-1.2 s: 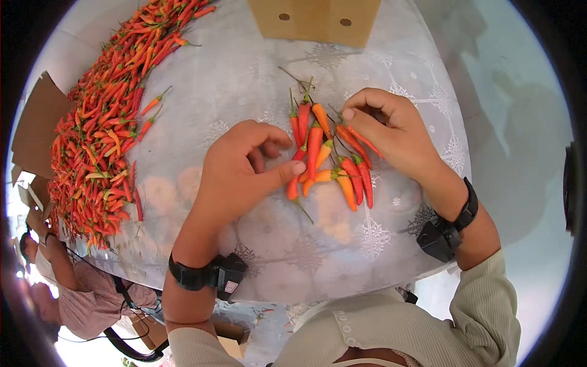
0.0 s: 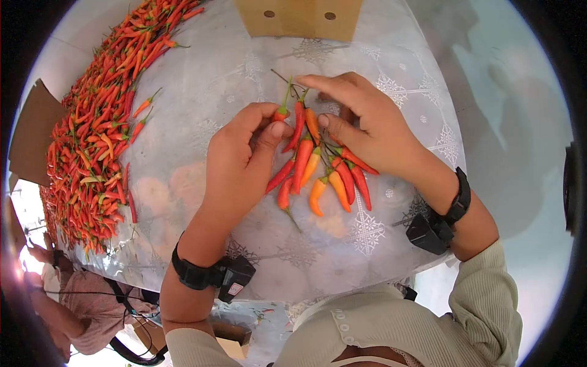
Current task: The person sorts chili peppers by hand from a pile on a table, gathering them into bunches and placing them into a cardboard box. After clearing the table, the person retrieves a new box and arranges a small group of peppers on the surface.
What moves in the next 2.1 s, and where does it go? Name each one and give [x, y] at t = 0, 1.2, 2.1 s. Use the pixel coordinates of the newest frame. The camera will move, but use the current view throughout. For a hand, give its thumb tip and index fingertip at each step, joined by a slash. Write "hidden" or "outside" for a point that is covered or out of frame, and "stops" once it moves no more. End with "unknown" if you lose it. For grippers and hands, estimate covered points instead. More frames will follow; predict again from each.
small open cardboard box: hidden [451, 247] [437, 237]
bunch of red and orange chili peppers: [321, 165] [276, 143] [247, 144]
left hand: [280, 123]/[279, 115] [272, 122]/[252, 109] [130, 193]/[102, 181]
right hand: [326, 120]/[311, 92] [476, 218]/[473, 221] [445, 219]/[446, 225]

